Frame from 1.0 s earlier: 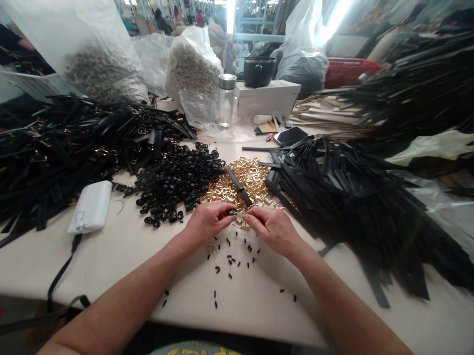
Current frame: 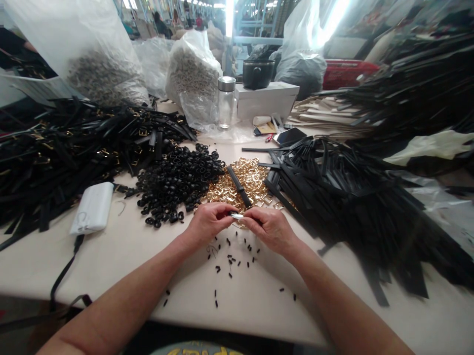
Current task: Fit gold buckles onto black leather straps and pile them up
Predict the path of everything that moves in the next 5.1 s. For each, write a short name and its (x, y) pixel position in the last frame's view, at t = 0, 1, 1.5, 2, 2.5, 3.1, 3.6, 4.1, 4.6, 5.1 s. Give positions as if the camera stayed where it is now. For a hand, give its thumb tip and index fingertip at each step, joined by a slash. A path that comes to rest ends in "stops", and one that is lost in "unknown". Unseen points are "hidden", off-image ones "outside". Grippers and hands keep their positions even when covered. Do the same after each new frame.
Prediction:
pink thread snips: (240, 216) (247, 214) (251, 213) (269, 173) (269, 176) (269, 181) stops
black leather strap with gold buckle: (241, 192) (241, 192) (241, 192) (241, 192) (241, 194) (230, 185) (237, 209) (255, 216) (251, 213) (245, 209)
small black keeper loop: (233, 214) (234, 207) (236, 210) (225, 204) (216, 199) (213, 192) (226, 205) hidden hidden hidden
left hand: (235, 217)/(238, 213) (239, 214)/(237, 217) (240, 218)/(238, 222) (227, 207)/(235, 210) (217, 204)/(225, 202) (212, 194)/(220, 190) (225, 206)/(232, 203) (225, 203)/(229, 201) (217, 199)/(223, 196) (220, 200)/(224, 199)
right hand: (241, 218)/(243, 223) (249, 209)/(246, 220) (242, 215)/(242, 210) (262, 182)/(263, 189) (235, 181)/(242, 181) (241, 186)/(237, 191) (245, 206)/(242, 201) (299, 186)/(293, 174) (294, 185)/(286, 177) (240, 218)/(243, 204)

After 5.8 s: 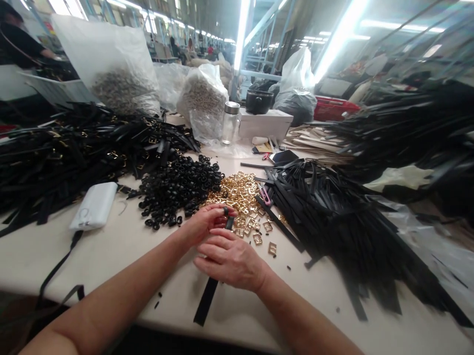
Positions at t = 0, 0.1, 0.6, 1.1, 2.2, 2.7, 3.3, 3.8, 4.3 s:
black leather strap with gold buckle: (216, 276) (213, 279) (248, 242) (264, 240) (262, 258) (266, 248) (246, 237) (237, 228) (239, 226)
left hand: (227, 212)/(232, 211) (228, 215)/(232, 215) (222, 207)/(223, 200) (228, 217)/(228, 213) (228, 221)/(228, 220) (227, 221)/(228, 217) (216, 218)/(218, 215) (220, 221)/(223, 217) (225, 221)/(227, 219)
right hand: (203, 259)/(201, 265) (201, 260)/(199, 265) (235, 230)/(229, 218) (230, 223)/(231, 214) (232, 225)/(230, 225) (232, 224)/(231, 220) (258, 207)/(246, 204) (226, 226)/(229, 221) (232, 224)/(231, 223)

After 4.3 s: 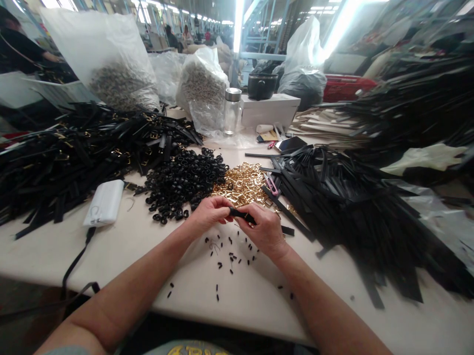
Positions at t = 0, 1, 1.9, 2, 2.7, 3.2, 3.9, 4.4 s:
black leather strap with gold buckle: (246, 217) (237, 201) (235, 197) (233, 197) (238, 201) (241, 201) (241, 204) (240, 205)
left hand: (231, 213)/(233, 210) (224, 201)/(225, 196) (235, 206)/(235, 201) (236, 206)/(234, 201) (234, 206)/(234, 205) (232, 198)/(228, 201) (236, 208)/(232, 210) (239, 209)/(233, 211)
right hand: (239, 216)/(238, 215) (244, 215)/(241, 206) (236, 220)/(235, 224) (238, 218)/(237, 223) (240, 214)/(240, 220) (244, 212)/(243, 219) (238, 215)/(241, 216) (238, 213)/(243, 220)

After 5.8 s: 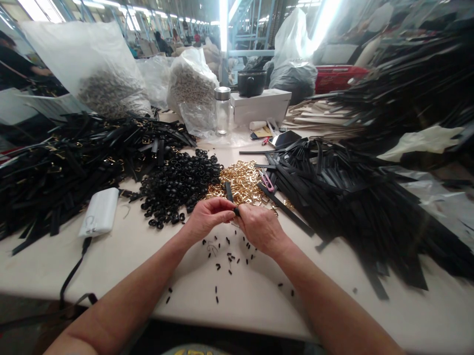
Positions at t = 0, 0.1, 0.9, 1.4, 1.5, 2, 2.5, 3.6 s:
black leather strap with gold buckle: (232, 201) (232, 202) (237, 197) (230, 198) (230, 197) (231, 197) (224, 201) (225, 208)
right hand: (234, 214)/(241, 218) (234, 215)/(241, 219) (241, 217)/(233, 208) (242, 216)/(233, 193) (242, 214)/(234, 190) (238, 213)/(238, 189) (240, 216)/(237, 190) (237, 219)/(237, 226)

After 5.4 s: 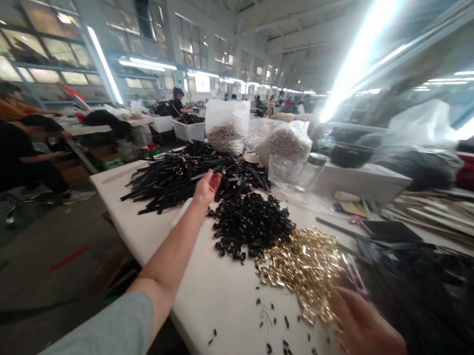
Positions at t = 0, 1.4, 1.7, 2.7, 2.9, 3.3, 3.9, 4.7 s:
black leather strap: hidden (316, 288) (314, 292) (369, 313) (366, 301) (327, 298) (328, 304) (331, 302)
left hand: (213, 172)/(215, 175) (301, 271)/(294, 267) (308, 283)/(304, 280) outside/(332, 344) (319, 309)/(311, 308) (306, 286)/(300, 290) (307, 290)/(307, 286) (304, 273)/(297, 283)
right hand: (337, 294)/(335, 291) (317, 295)/(313, 284) (316, 299)/(317, 310) (384, 304)/(365, 282) (413, 309)/(414, 289) (314, 296)/(312, 285) (311, 294)/(313, 300) (316, 294)/(317, 299)

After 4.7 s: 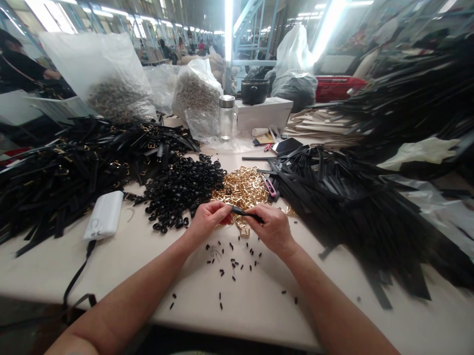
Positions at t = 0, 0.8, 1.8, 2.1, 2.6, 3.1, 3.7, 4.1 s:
small black keeper loop: hidden hidden hidden hidden (229, 207) (236, 209) (239, 213) hidden
left hand: (231, 206)/(231, 216) (236, 212)/(235, 221) (204, 191)/(206, 188) (206, 193)/(207, 191) (229, 206)/(225, 208) (235, 208)/(231, 208) (242, 220)/(238, 214) (243, 218)/(236, 217)
right hand: (244, 215)/(247, 218) (239, 218)/(240, 215) (247, 211)/(249, 215) (246, 212)/(247, 215) (246, 212)/(247, 215) (243, 213)/(246, 216) (245, 215)/(242, 202) (238, 218)/(239, 217)

